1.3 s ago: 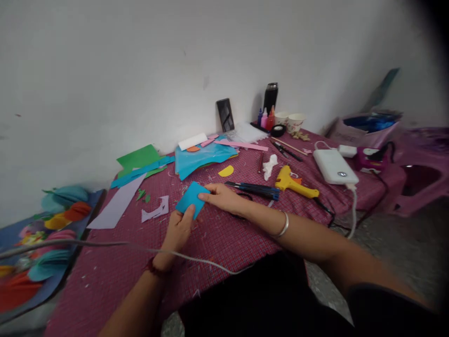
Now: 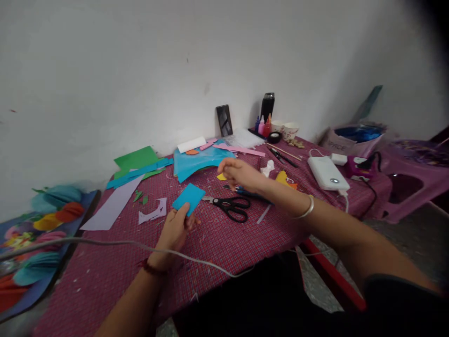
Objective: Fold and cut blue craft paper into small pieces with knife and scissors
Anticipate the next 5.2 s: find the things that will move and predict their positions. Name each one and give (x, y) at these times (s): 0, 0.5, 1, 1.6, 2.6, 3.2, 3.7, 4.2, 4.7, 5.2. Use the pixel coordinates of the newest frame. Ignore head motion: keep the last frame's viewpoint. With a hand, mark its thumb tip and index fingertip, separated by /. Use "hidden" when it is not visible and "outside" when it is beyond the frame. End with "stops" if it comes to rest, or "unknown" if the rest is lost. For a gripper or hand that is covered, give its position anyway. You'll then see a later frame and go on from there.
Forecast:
small folded blue paper: (189, 198) (182, 195) (179, 195) (201, 215) (112, 256) (112, 256) hidden hidden hidden hidden
left hand: (192, 202)/(186, 221) (186, 200)/(186, 216) (180, 200)/(178, 219) (199, 211)/(196, 219) (118, 217)/(117, 212) (198, 172)/(198, 166) (202, 170)/(207, 162) (195, 153)/(196, 160) (192, 146)/(190, 150) (205, 170)/(206, 173)
right hand: (225, 170)/(220, 172) (208, 191)/(207, 192) (208, 231)/(203, 231) (201, 212)/(206, 209) (214, 201)/(206, 200) (215, 192)/(214, 191) (220, 178)/(219, 177) (220, 178)/(218, 177) (214, 173)/(208, 168) unknown

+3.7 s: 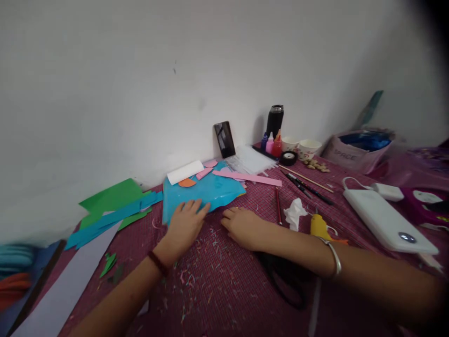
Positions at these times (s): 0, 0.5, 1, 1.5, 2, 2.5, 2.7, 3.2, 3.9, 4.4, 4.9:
large blue paper sheet: hidden hidden hidden hidden hidden hidden hidden hidden (196, 214) (192, 239) (203, 242)
plastic pack of colored paper: (201, 192) (203, 189) (202, 193) (201, 192) (201, 191) (200, 192) (200, 192) (199, 191) (206, 189) (205, 195) (211, 202)
left hand: (201, 218)/(208, 205) (190, 195)/(192, 203) (185, 186)/(184, 191) (207, 231)/(208, 233) (196, 217)/(195, 205) (192, 213)/(189, 212) (192, 213)/(190, 211) (188, 217)/(197, 208) (185, 197)/(191, 186) (196, 231)/(197, 209) (197, 240)/(202, 213)
right hand: (229, 230)/(226, 227) (229, 230)/(224, 227) (219, 224)/(209, 215) unknown

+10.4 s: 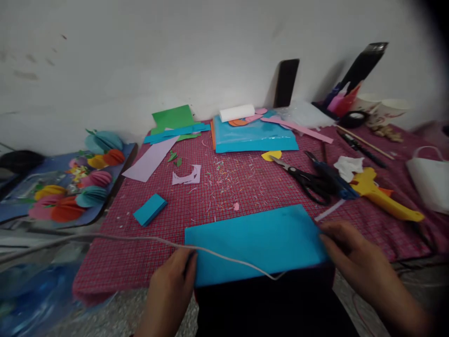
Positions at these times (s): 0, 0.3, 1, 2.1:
right hand: (321, 237)/(319, 228) (322, 236)/(328, 224) (313, 241)/(311, 235) (311, 238)/(309, 237)

